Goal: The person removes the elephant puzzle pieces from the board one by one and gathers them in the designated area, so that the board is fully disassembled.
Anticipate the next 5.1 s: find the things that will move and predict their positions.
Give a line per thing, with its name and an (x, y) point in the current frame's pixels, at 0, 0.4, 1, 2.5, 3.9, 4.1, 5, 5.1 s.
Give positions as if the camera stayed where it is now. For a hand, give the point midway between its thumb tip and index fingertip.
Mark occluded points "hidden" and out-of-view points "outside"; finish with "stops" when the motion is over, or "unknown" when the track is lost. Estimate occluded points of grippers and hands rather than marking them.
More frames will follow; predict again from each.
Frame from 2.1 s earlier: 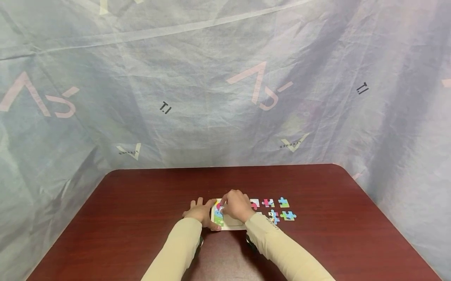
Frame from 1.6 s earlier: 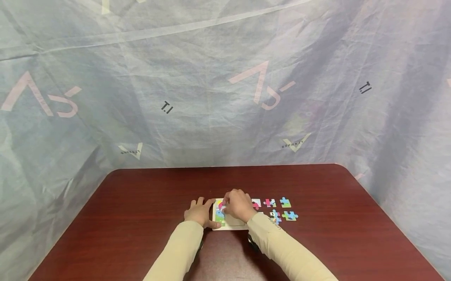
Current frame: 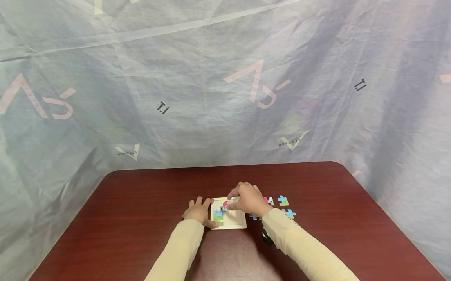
yellow and pink puzzle piece: (225, 205) (232, 205) (246, 210) (259, 229) stops
right hand: (230, 205) (236, 205) (251, 212) (263, 229) (241, 208) (237, 208) (224, 211) (223, 212)

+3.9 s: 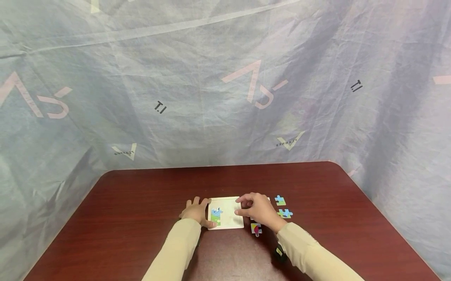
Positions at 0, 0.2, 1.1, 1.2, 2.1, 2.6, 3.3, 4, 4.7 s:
light blue puzzle piece: (216, 212) (216, 212) (216, 212) (216, 212) (215, 212) (216, 211) (224, 208) stops
right hand: (238, 208) (235, 208) (222, 211) (221, 212) (222, 211) (221, 209) (230, 206) (229, 210) (230, 210)

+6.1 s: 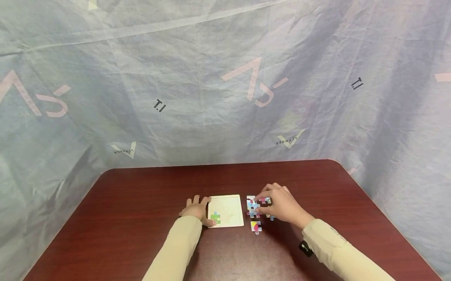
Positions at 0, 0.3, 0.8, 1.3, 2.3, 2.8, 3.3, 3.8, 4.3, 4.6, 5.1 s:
light blue puzzle piece: (253, 206) (262, 210) (269, 222) (272, 226) stops
right hand: (258, 207) (267, 212) (274, 223) (276, 227) (269, 216) (253, 212) (238, 213) (224, 218) stops

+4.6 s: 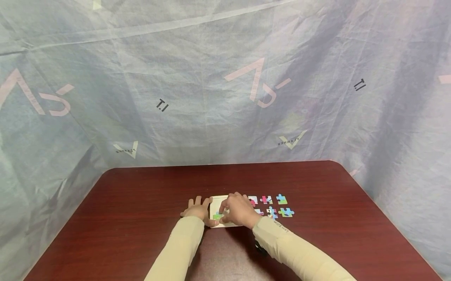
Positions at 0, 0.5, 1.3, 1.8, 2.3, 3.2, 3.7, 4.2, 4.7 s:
green corner puzzle piece: (218, 217) (218, 216) (225, 213) (229, 211) (243, 208) (263, 210) (272, 213) (284, 217) (289, 225)
right hand: (224, 219) (224, 219) (230, 216) (234, 213) (248, 210) (269, 212) (278, 214) (288, 220) (292, 227)

